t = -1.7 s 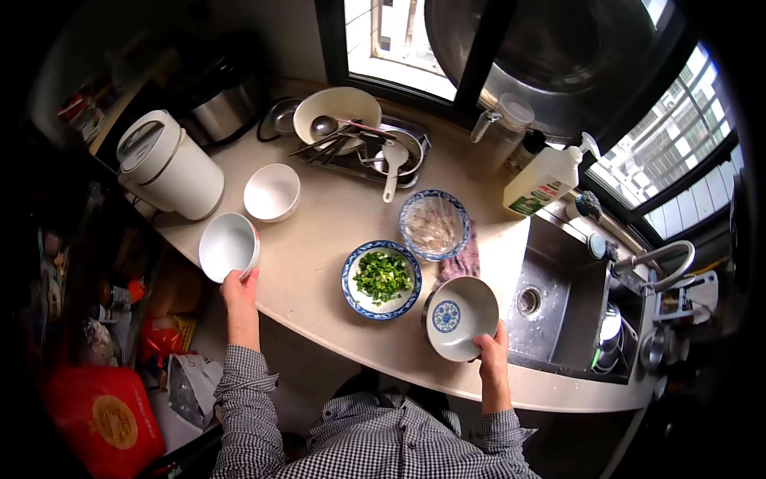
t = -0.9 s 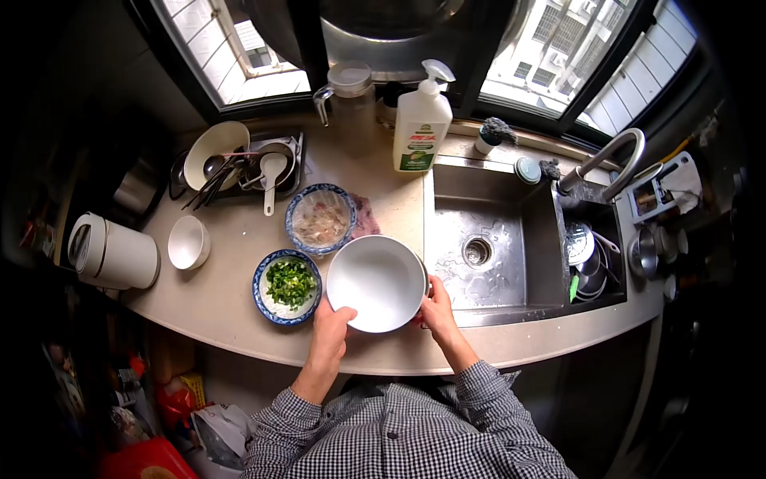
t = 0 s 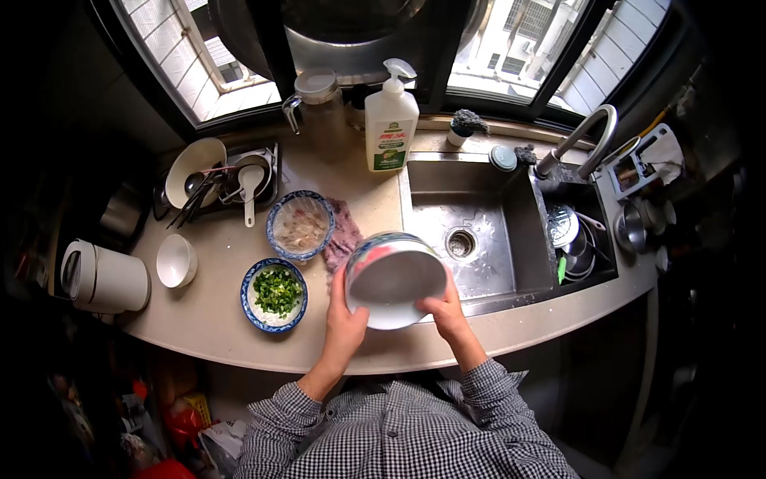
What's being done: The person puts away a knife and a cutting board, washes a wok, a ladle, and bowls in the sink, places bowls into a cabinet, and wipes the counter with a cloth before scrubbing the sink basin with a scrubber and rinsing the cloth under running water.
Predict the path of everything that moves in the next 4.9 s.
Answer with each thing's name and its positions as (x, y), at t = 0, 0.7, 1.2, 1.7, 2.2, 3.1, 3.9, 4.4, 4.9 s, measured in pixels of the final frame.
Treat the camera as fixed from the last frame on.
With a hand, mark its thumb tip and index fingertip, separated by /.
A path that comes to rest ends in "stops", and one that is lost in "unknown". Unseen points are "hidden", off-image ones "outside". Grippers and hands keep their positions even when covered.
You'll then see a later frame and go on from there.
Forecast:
white bowl with pink flowers: (395, 285) (481, 271) (429, 290) (388, 334) (276, 421) (204, 455) (197, 430) (265, 400) (268, 358)
empty bowl with blue patterned band: (393, 238) (482, 236) (451, 270) (412, 311) (295, 401) (215, 445) (215, 424) (287, 400) (286, 353)
dark cabinet door: hidden hidden hidden hidden hidden (364, 400) (379, 403) stops
dark cabinet door: hidden hidden hidden hidden hidden hidden (223, 372) (236, 392) (236, 392)
left hand: (364, 307)/(349, 266) (453, 259)/(435, 230) (437, 305)/(424, 288) (402, 342)/(391, 324) (271, 417)/(274, 400) (210, 453)/(214, 441) (199, 436)/(201, 419) (257, 408)/(259, 395) (257, 350)/(260, 340)
right hand: (422, 300)/(430, 257) (504, 257)/(514, 222) (552, 178)/(549, 174) (459, 292)/(451, 289) (332, 384)/(328, 374) (349, 428)/(364, 423) (253, 409)/(248, 400) (290, 415)/(298, 403) (287, 367)/(295, 353)

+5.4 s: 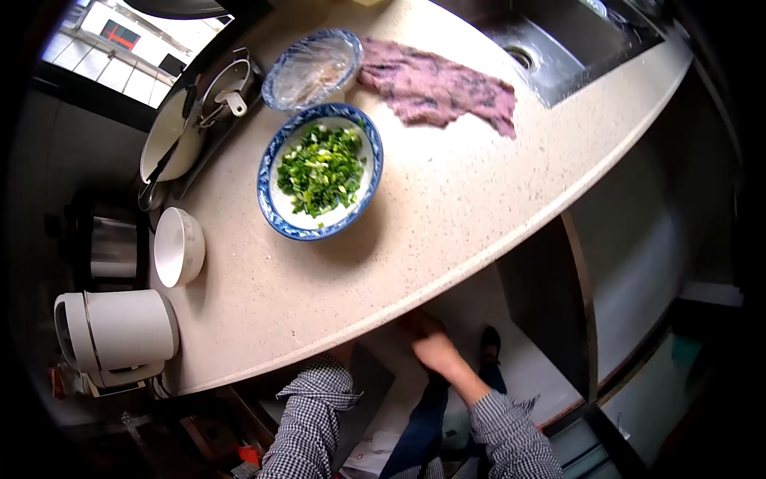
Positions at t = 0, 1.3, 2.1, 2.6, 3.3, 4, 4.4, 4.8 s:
blue-rimmed bowl of chopped scallions: (320, 171) (320, 171) (293, 195) (204, 341) (230, 252) (228, 181) stops
pink cloth: (436, 87) (436, 87) (394, 68) (268, 255) (367, 139) (403, 21) (400, 185) (457, 155)
dark cabinet door: (553, 299) (426, 329) hidden hidden hidden hidden hidden hidden
dark cabinet door: (347, 401) (305, 375) hidden hidden hidden hidden hidden hidden
left hand: (343, 277)/(344, 265) (358, 388)/(354, 381) (296, 248)/(286, 227) (222, 371)/(216, 356) (236, 290)/(238, 275) (231, 225)/(260, 207) (234, 227)/(261, 211) (504, 163)/(483, 128)
right hand: (403, 326)/(398, 312) (486, 316)/(480, 290) (398, 104)/(394, 87) (276, 312)/(252, 292) (371, 173)/(365, 124) (396, 47)/(393, 20) (389, 275)/(352, 225) (525, 180)/(503, 147)

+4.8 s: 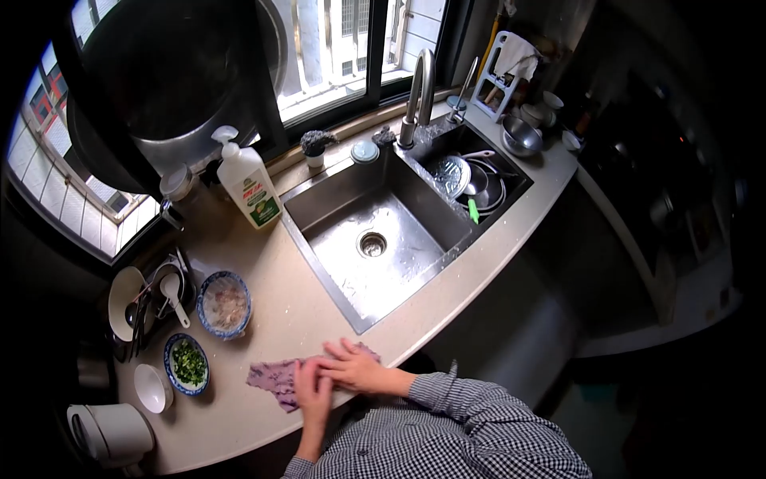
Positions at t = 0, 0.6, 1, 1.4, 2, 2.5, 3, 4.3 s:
pink cloth: (299, 376) (456, 206) (409, 161) (439, 147) (424, 148) (409, 188) (410, 171) (425, 211)
left hand: (322, 379)/(312, 362) (458, 217)/(451, 205) (411, 171)/(401, 164) (434, 154)/(434, 151) (433, 160)/(421, 160) (400, 189)/(394, 188) (407, 177)/(405, 177) (430, 201)/(416, 202)
right hand: (334, 384)/(323, 370) (461, 207)/(455, 199) (409, 160)/(405, 157) (439, 148)/(435, 146) (428, 149)/(422, 145) (414, 115)/(411, 111) (418, 137)/(416, 133) (408, 208)/(393, 206)

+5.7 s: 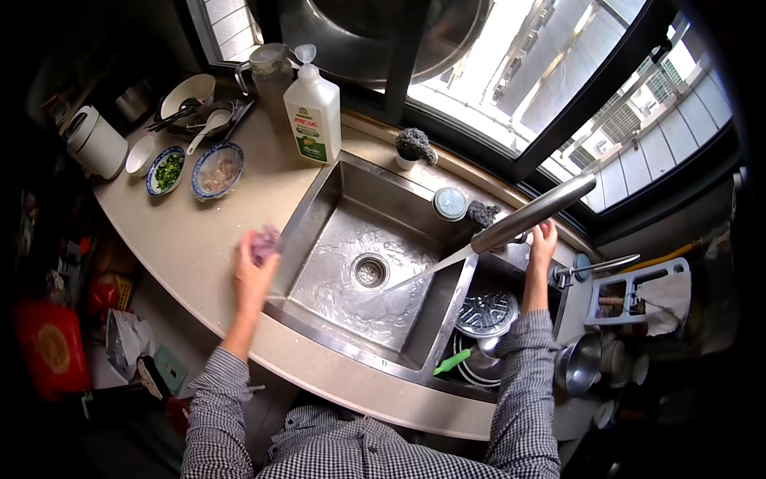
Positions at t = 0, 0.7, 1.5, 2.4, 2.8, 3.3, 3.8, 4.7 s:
pink cloth: (264, 244) (239, 209) (241, 196) (239, 204) stops
steel wool scrubber: (482, 213) (482, 213) (473, 217) (308, 87) (330, 180) (297, 190) hidden hidden
left hand: (276, 258)/(255, 233) (265, 233)/(250, 210) (255, 218)/(253, 204) (286, 56)/(309, 43) (264, 114)/(274, 91) (261, 218)/(265, 198) (308, 211)/(314, 192) (267, 274)/(273, 248)
right hand: (532, 227)/(544, 220) (526, 225)/(527, 219) (474, 226)/(478, 215) (316, 80)/(316, 73) (325, 187)/(329, 171) (294, 209)/(297, 190) (297, 216)/(303, 195) (270, 269)/(269, 261)

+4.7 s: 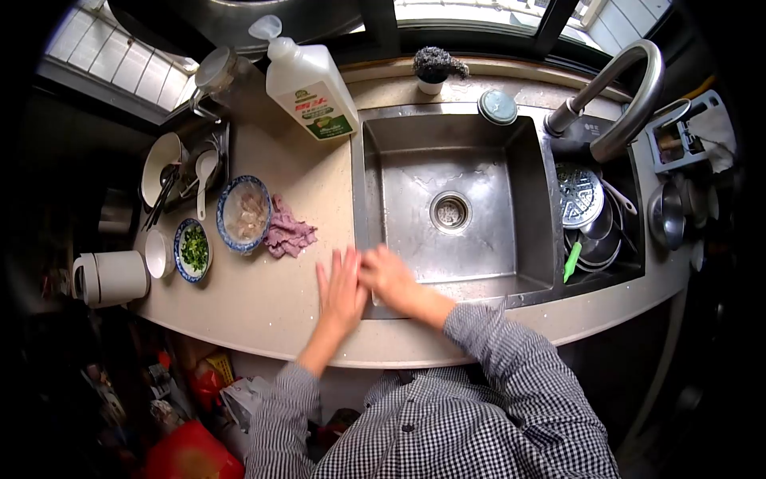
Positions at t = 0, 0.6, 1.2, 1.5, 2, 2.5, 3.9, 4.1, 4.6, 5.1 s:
steel wool scrubber: hidden hidden hidden (463, 297) (555, 282) hidden (590, 126) (558, 123) (546, 142) (481, 103)
round blue and steel sink plug: (498, 107) (498, 107) (498, 107) (498, 107) (498, 107) (498, 107) (498, 107) (498, 107) (497, 92) (319, 188)
left hand: (367, 283)/(356, 253) (353, 277)/(350, 254) (495, 319)/(497, 299) (446, 330)/(448, 310) (544, 312)/(550, 292) (552, 236)/(552, 221) (602, 164)/(601, 147) (574, 164)/(575, 149) (501, 110)/(510, 91) (311, 186)/(300, 181)
right hand: (366, 276)/(361, 269) (361, 277)/(356, 272) (502, 320)/(498, 313) (461, 332)/(458, 325) (554, 312)/(553, 301) (556, 243)/(554, 229) (596, 131)/(595, 123) (578, 131)/(575, 121) (565, 148)/(564, 134) (489, 109)/(484, 97)

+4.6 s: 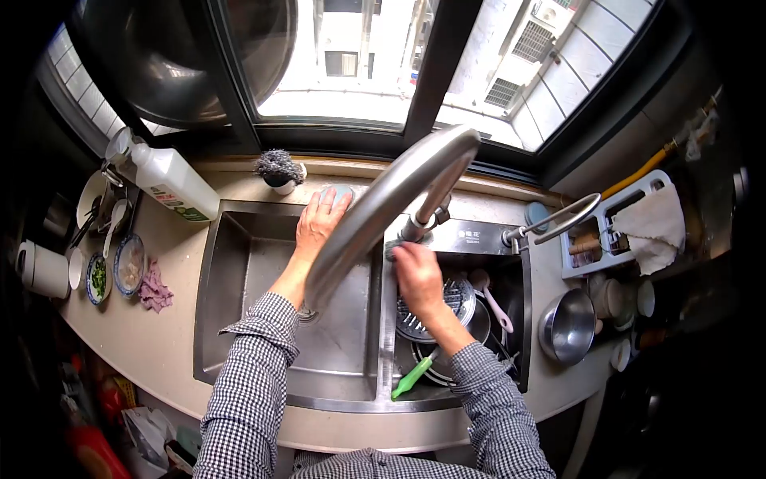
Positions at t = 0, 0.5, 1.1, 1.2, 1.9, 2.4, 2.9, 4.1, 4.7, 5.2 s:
steel wool scrubber: (394, 251) (331, 203) (277, 202) (294, 208) (325, 213) (276, 257) (258, 262) (224, 255) (226, 293) (255, 262)
round blue and steel sink plug: (339, 198) (181, 261) (173, 254) stops
left hand: (333, 218)/(345, 199) (170, 259)/(167, 252) (253, 252)/(251, 227) (251, 246)/(249, 222) (286, 254)/(292, 231) (211, 276)/(220, 255) (211, 274)/(218, 251) (210, 264)/(215, 247) stops
right hand: (403, 263)/(401, 247) (331, 214)/(327, 202) (282, 217)/(276, 204) (297, 219)/(290, 207) (327, 226)/(320, 212) (274, 273)/(275, 259) (253, 279)/(252, 266) (225, 275)/(231, 250) (218, 308)/(233, 291) (262, 280)/(257, 261)

